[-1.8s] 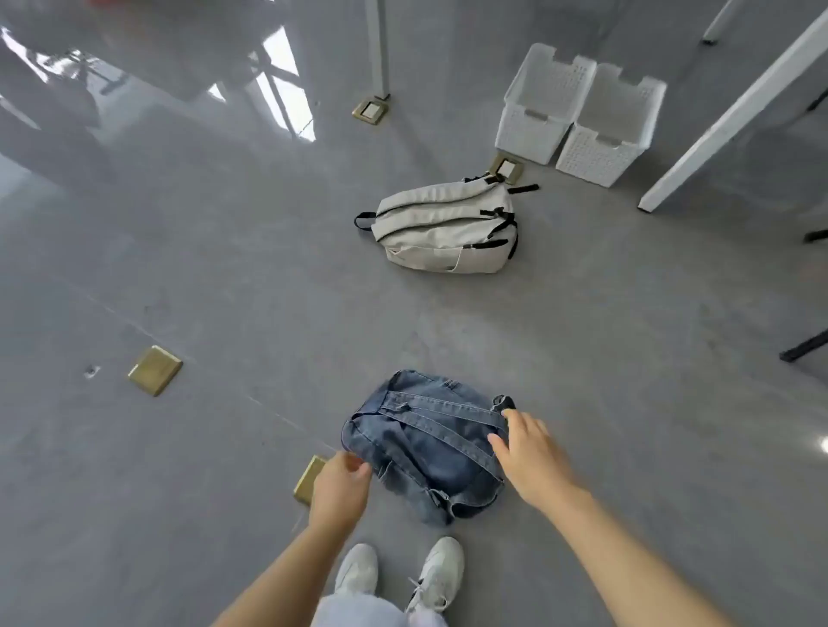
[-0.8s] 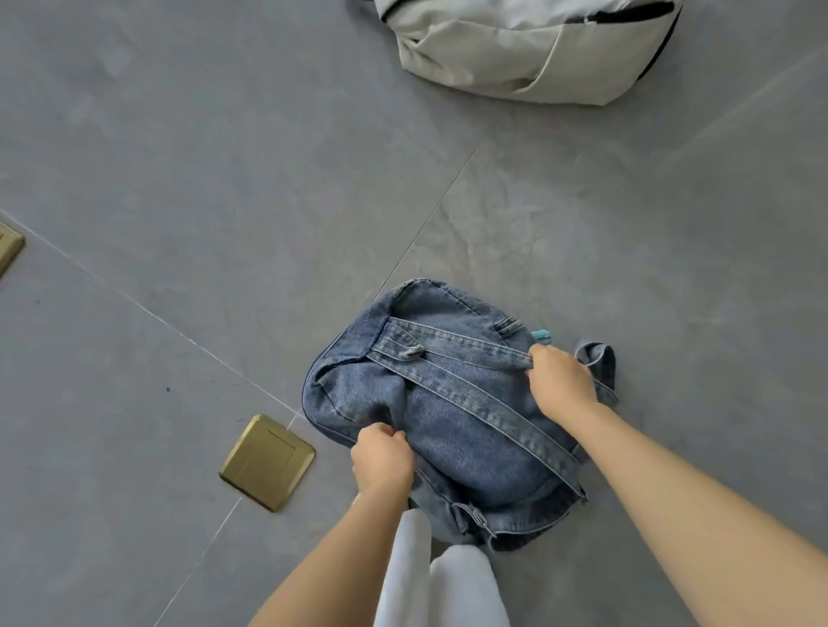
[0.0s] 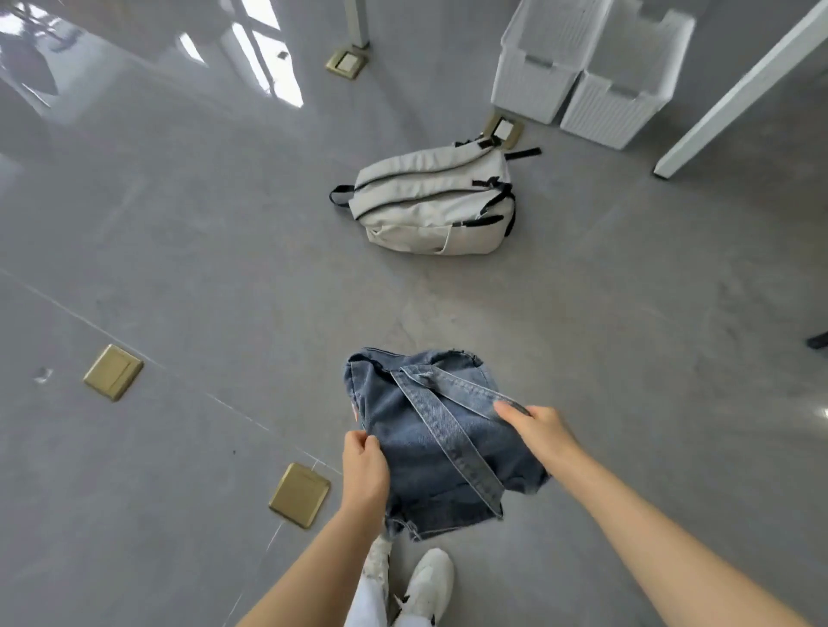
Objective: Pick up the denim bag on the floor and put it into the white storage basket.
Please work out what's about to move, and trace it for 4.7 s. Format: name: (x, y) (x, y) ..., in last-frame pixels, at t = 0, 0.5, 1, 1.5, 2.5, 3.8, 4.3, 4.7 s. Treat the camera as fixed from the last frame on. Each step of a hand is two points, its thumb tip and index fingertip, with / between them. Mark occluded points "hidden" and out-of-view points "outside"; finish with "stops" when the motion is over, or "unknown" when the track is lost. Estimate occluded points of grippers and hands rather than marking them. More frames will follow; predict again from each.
blue denim backpack: (437, 440) (631, 322) outside outside outside (568, 8) stops
left hand: (368, 437)/(379, 439) (471, 270)/(444, 293) outside outside outside outside (579, 4)/outside (577, 5)/outside
right hand: (492, 404)/(504, 436) (779, 269)/outside outside outside outside outside outside outside

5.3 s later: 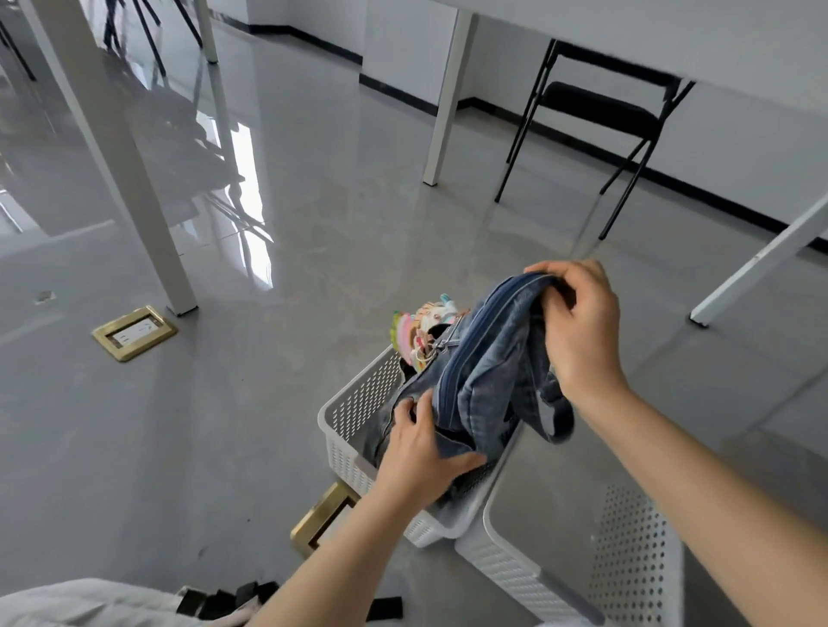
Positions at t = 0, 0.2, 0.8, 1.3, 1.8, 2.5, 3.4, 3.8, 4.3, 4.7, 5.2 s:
blue denim backpack: (481, 381) (498, 388) (460, 413) (463, 410) (474, 430) (466, 443) (476, 403) (461, 398) (439, 376) (425, 382) (421, 390)
left hand: (483, 452)/(438, 387) (476, 427)/(481, 424) (476, 383)/(445, 334) (448, 385)/(450, 394) (467, 432)/(486, 418) (446, 482)/(468, 478) (472, 362)/(449, 375) (484, 338)/(475, 311) (430, 272)/(441, 279) (391, 282)/(397, 287) (385, 280)/(395, 296)
right hand: (549, 288)/(528, 269) (570, 283)/(546, 264) (476, 322)/(447, 314) (495, 356)/(489, 354) (547, 355)/(524, 354) (465, 347)/(475, 330) (548, 306)/(522, 289) (497, 276)/(486, 263) (495, 443)/(495, 420) (537, 296)/(531, 303) (453, 371)/(454, 349)

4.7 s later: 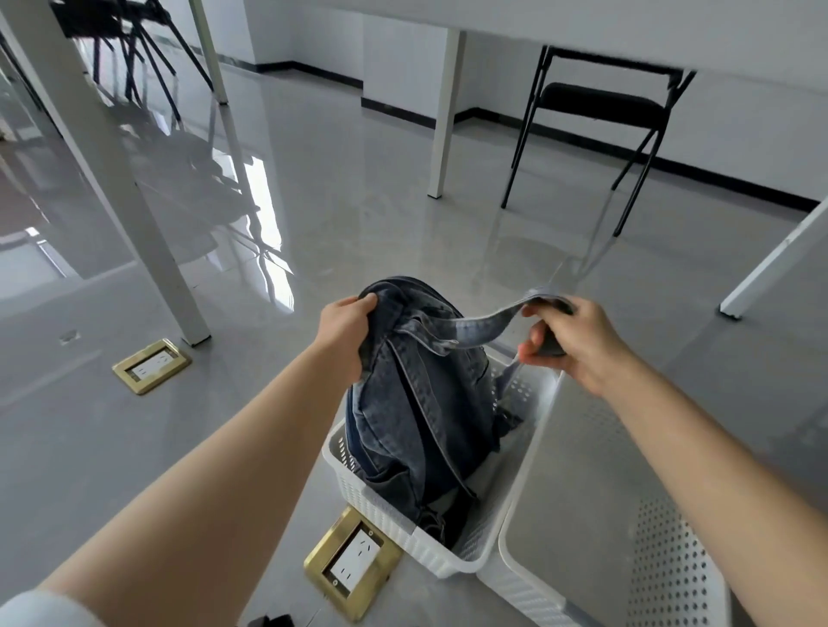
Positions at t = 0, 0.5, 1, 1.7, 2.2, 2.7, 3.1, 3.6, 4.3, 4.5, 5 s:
blue denim backpack: (420, 401) (418, 410) (420, 412) (418, 400) (426, 413) (440, 404) (448, 413) (431, 422) (396, 417) (409, 426) (312, 430)
left hand: (379, 300)/(387, 304) (374, 299)/(385, 314) (385, 298)/(397, 311) (393, 284)/(400, 295) (424, 293)/(427, 311) (418, 294)/(408, 282) (429, 336)/(418, 366) (440, 362)/(406, 381) (338, 359)/(329, 374) (334, 417)/(324, 423) (218, 492)/(226, 494)
right hand: (531, 304)/(525, 312) (451, 388)/(453, 365) (507, 319)/(503, 306) (476, 467)/(482, 469) (447, 318)/(448, 322) (494, 247)/(503, 251) (524, 262)/(500, 269) (466, 341)/(460, 341) (380, 321)/(390, 311) (394, 342)/(404, 339) (239, 428)/(243, 418)

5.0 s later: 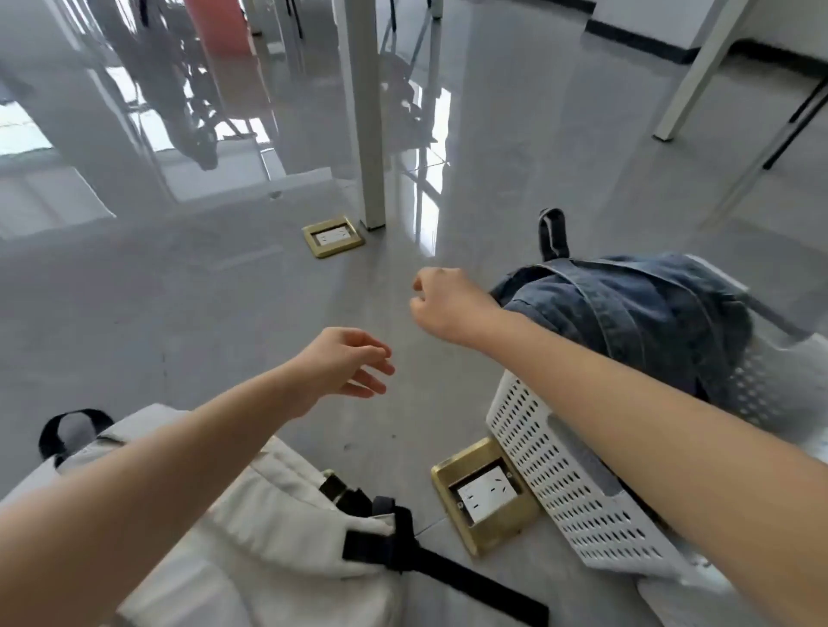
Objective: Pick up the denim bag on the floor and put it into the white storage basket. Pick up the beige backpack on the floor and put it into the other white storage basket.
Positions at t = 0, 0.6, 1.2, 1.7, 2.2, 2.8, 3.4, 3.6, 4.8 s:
beige backpack: (239, 543) (239, 543) outside (246, 602) (308, 409) outside outside outside outside
left hand: (385, 353)/(390, 360) (111, 609)/outside outside (140, 625)/(148, 615) (141, 280)/(168, 292) outside outside outside outside
right hand: (421, 296)/(422, 292) (213, 536)/(269, 463) (211, 517)/(290, 454) (180, 516)/(243, 470) (368, 213)/(433, 238) unknown

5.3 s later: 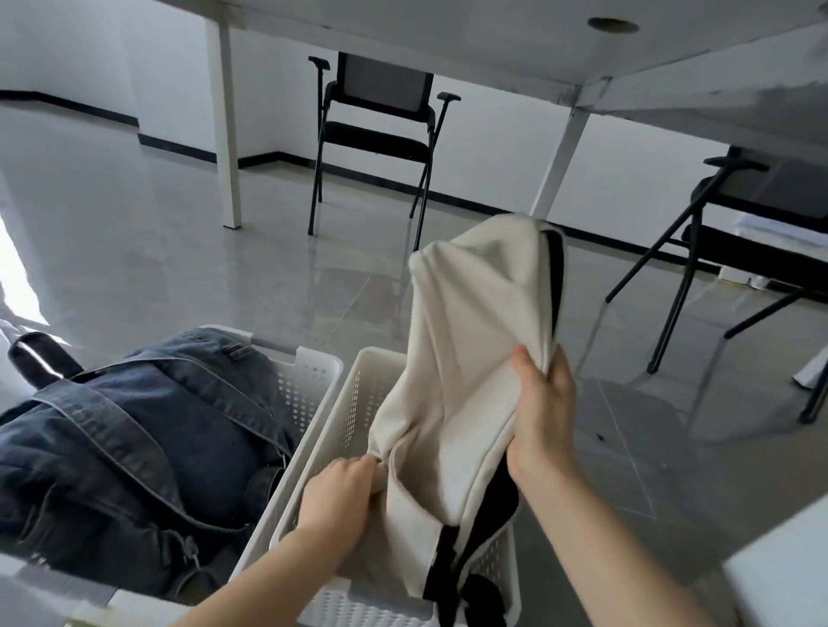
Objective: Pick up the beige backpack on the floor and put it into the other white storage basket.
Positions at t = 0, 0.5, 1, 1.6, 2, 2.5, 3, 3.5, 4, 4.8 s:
beige backpack: (466, 407) (473, 425) (400, 445) (416, 441) (365, 442) (346, 442) (339, 442) (339, 441) (338, 444) (339, 459)
left hand: (372, 483)/(372, 484) (415, 473)/(421, 443) (344, 303)/(399, 340) (390, 342)/(395, 331) (379, 296)/(351, 309) (315, 328)/(318, 328) (292, 310)/(291, 318) (285, 311)/(295, 319) (283, 308)/(299, 312) (275, 315)/(290, 320)
right hand: (514, 344)/(519, 325) (528, 384)/(543, 360) (462, 442)/(446, 415) (453, 322)/(471, 306) (404, 294)/(405, 281) (414, 549)/(394, 478) (438, 404)/(449, 401) (422, 453)/(427, 418) (433, 419)/(447, 412) (387, 502)/(412, 465)

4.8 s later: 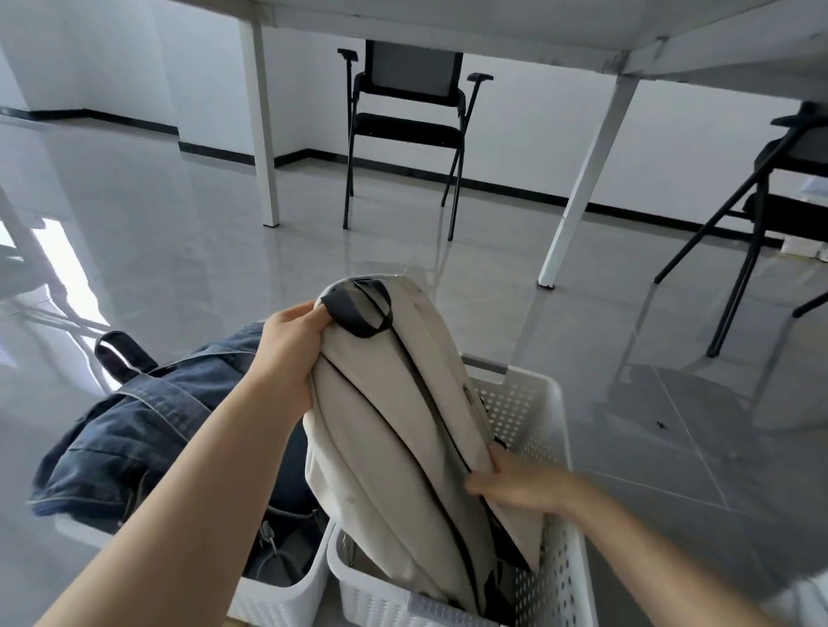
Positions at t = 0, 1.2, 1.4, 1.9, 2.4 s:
beige backpack: (408, 446) (384, 448) (372, 472) (370, 473) (369, 451)
left hand: (342, 304)/(356, 309) (306, 415)/(322, 423) (266, 471)/(229, 391) (355, 584)/(346, 489) (329, 624)/(334, 494)
right hand: (457, 489)/(474, 453) (395, 284)/(396, 283) (311, 357)/(333, 329) (331, 389)/(346, 354) (364, 410)/(368, 379)

